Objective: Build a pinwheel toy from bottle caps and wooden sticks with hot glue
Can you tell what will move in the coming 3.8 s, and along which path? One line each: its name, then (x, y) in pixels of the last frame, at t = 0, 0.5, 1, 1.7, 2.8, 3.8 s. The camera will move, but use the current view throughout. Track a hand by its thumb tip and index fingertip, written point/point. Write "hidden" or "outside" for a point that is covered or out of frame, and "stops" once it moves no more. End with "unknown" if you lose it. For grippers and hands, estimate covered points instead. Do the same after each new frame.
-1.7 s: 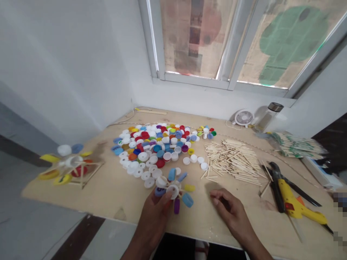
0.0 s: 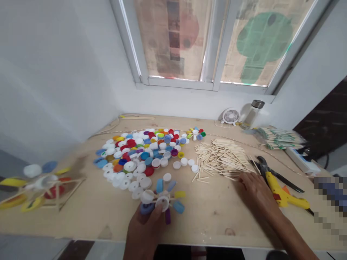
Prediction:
bottle cap pinwheel with blue, purple and orange blades: (162, 202) (165, 199) (162, 202) (158, 205) (162, 218) (162, 212)
wooden axle stick: hidden (180, 207) (177, 206) (171, 209) (176, 232) (173, 221)
left hand: (163, 201)/(157, 195) (167, 203)/(155, 195) (165, 206)/(154, 199) (157, 211)/(152, 201) (155, 227)/(153, 215) (133, 249)/(138, 218)
right hand: (241, 183)/(240, 187) (193, 213)/(191, 222) (188, 211)/(186, 220) (178, 214)/(176, 221) (168, 219)/(166, 235) (170, 216)/(167, 228)

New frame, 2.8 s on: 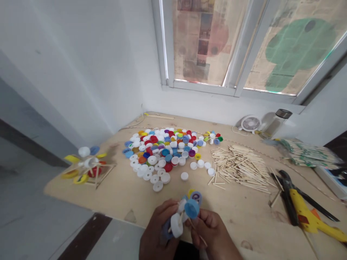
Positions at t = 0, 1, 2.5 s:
bottle cap pinwheel with blue, purple and orange blades: (183, 213) (183, 208) (176, 230)
wooden axle stick: (195, 230) (194, 218) (185, 224)
left hand: (177, 220)/(176, 208) (162, 234)/(165, 208) (172, 226)/(174, 228)
right hand: (190, 216)/(184, 231) (193, 213)/(187, 224) (186, 221)/(182, 229)

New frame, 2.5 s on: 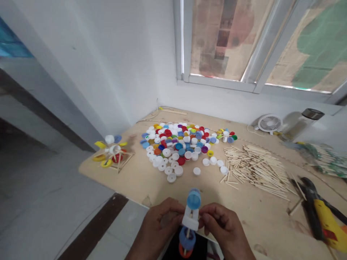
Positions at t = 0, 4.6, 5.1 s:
bottle cap pinwheel with blue, purple and orange blades: (190, 220) (137, 179) (137, 179)
wooden stick stand: (123, 160) (114, 164) (106, 167)
left hand: (187, 216)/(188, 219) (108, 175)/(111, 174) (98, 182)/(102, 181)

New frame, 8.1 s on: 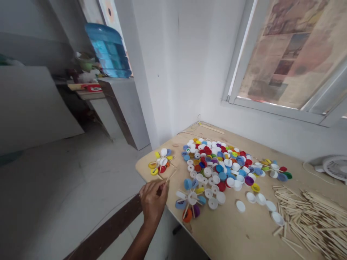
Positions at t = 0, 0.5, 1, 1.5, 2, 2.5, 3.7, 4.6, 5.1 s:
bottle cap pinwheel with yellow blades: (162, 162) (162, 162) (162, 162) (162, 162) (160, 160) (159, 161) (158, 157) (157, 155) (164, 159)
left hand: (167, 183)/(167, 183) (158, 187)/(158, 182) (143, 177)/(141, 172) (147, 173)/(143, 166) (151, 167)/(145, 161) (154, 165)/(150, 161) (149, 162)/(143, 159) (151, 163)/(144, 159) (155, 163)/(150, 157)

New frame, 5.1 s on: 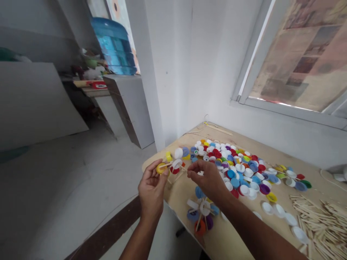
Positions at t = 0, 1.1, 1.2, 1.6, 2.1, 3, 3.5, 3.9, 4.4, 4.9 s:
bottle cap pinwheel with yellow blades: (176, 163) (169, 160) stops
left hand: (167, 168)/(160, 161) (162, 164)/(157, 159) (162, 164)/(157, 159) (162, 164)/(157, 159) (156, 164)/(155, 159) (156, 155)/(161, 155) (153, 158)/(160, 158) (140, 176)/(146, 172) (218, 236)/(212, 206) outside
right hand: (191, 174)/(188, 174) (181, 167)/(179, 169) (181, 167)/(179, 169) (181, 167)/(179, 169) (181, 169)/(179, 170) (181, 171)/(179, 171) (183, 172)/(179, 168) (196, 175)/(192, 171) (245, 259)/(226, 229) unknown

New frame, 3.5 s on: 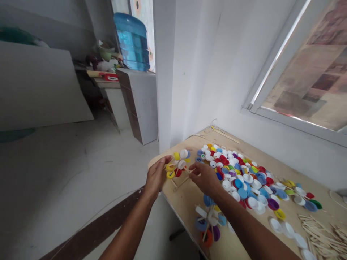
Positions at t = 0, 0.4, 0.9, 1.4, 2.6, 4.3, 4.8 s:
left hand: (166, 158)/(171, 159) (152, 175)/(156, 172) (236, 252)/(228, 218) outside outside (274, 221)/(274, 217) (252, 193)/(247, 184)
right hand: (193, 176)/(189, 172) (209, 181)/(204, 177) outside/(252, 247) unknown

